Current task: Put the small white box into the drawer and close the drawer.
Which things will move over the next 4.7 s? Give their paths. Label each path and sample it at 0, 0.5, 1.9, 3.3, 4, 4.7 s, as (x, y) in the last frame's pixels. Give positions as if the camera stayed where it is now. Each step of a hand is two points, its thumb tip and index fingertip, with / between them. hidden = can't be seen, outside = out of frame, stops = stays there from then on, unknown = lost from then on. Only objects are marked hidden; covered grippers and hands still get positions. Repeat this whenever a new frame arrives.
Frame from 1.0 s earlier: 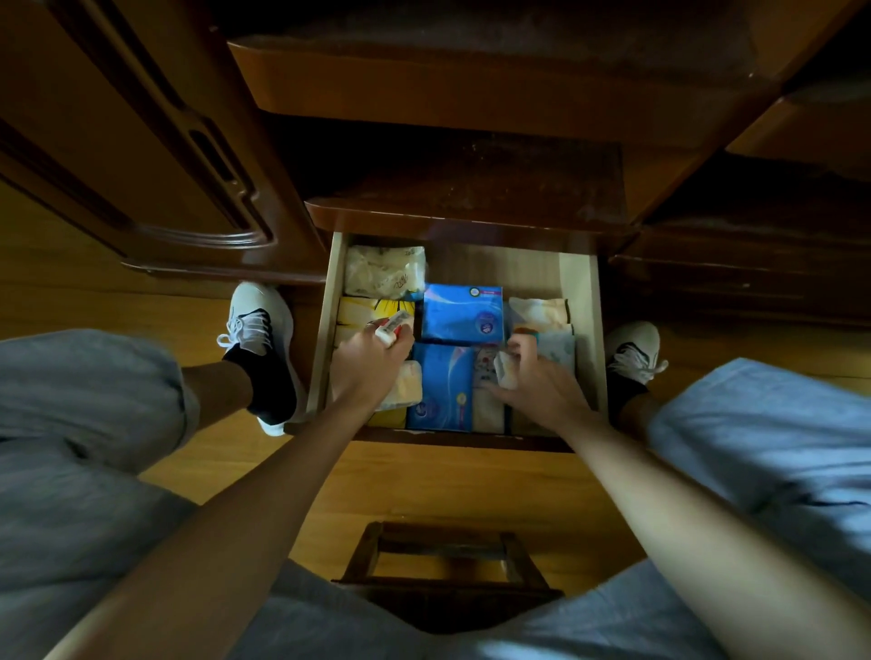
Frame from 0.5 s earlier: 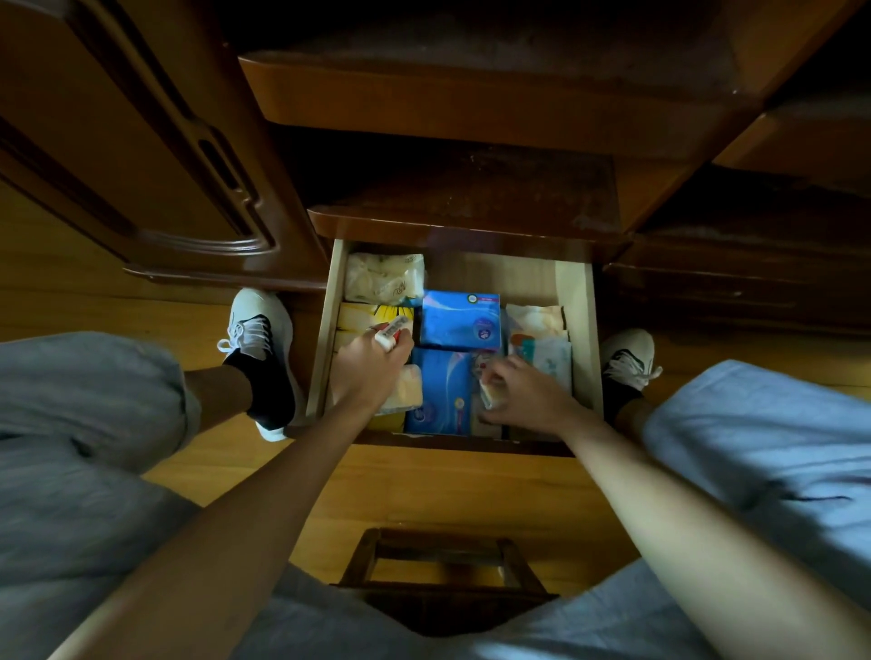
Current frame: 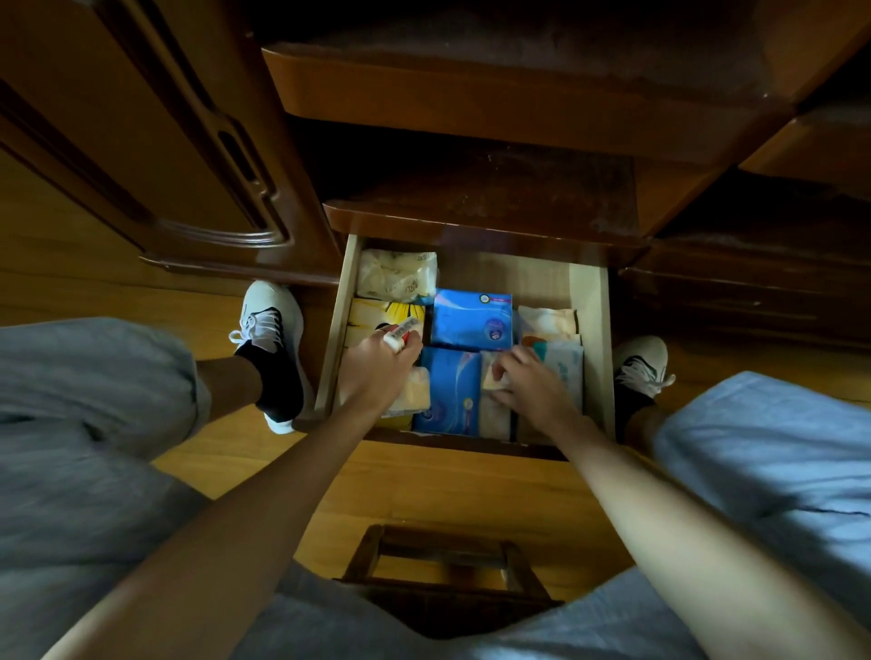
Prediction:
small white box with red print: (400, 335) (437, 321) (445, 342) (464, 362) (502, 406) (493, 410)
beige pocket tissue pack: (495, 374) (496, 416) (496, 416) (496, 416) hidden hidden
beige pocket tissue pack: (410, 392) (483, 367) (498, 369) stops
left hand: (414, 328)/(402, 353) (451, 322)/(442, 316) (455, 355)/(444, 318) (475, 381)/(467, 335) (428, 441)/(428, 390) (395, 448)/(400, 424)
right hand: (490, 398)/(493, 378) (475, 376)/(490, 352) (493, 416)/(508, 386) (492, 392)/(489, 397) (512, 422)/(509, 399) (504, 419)/(493, 389)

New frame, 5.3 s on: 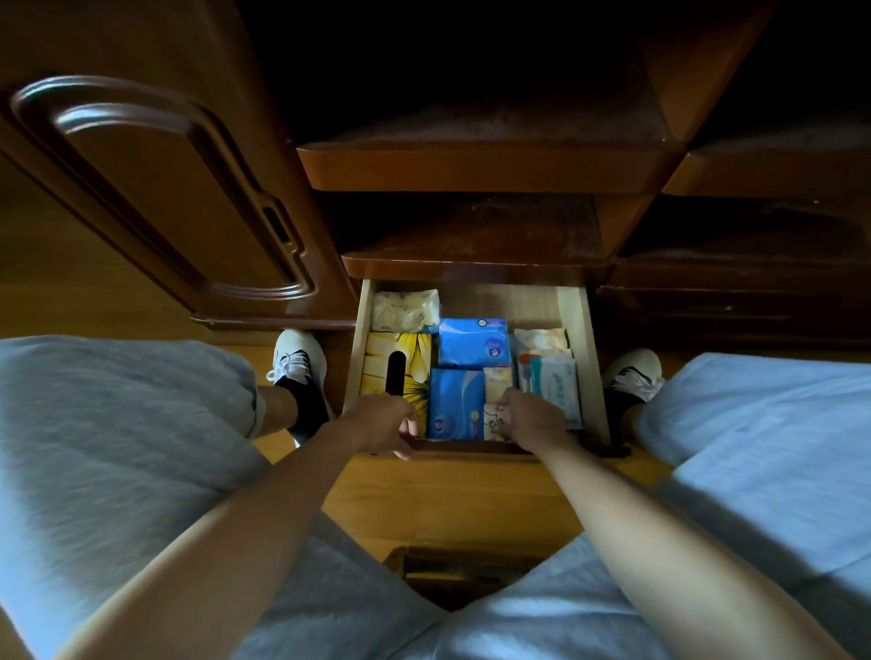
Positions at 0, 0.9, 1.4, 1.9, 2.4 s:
small white box with red print: (497, 422) (498, 359) (498, 359) (498, 359) hidden
wooden drawer: (472, 370) (470, 371) (472, 330) (470, 320) (463, 299)
left hand: (412, 456)/(414, 435) (416, 449)/(419, 433) (410, 389)/(422, 371) (408, 374)/(392, 367) (415, 309)/(401, 287)
right hand: (497, 423)/(502, 404) (530, 456)/(529, 426) (531, 398)/(531, 381) (513, 375)/(518, 380) (505, 307)/(519, 295)

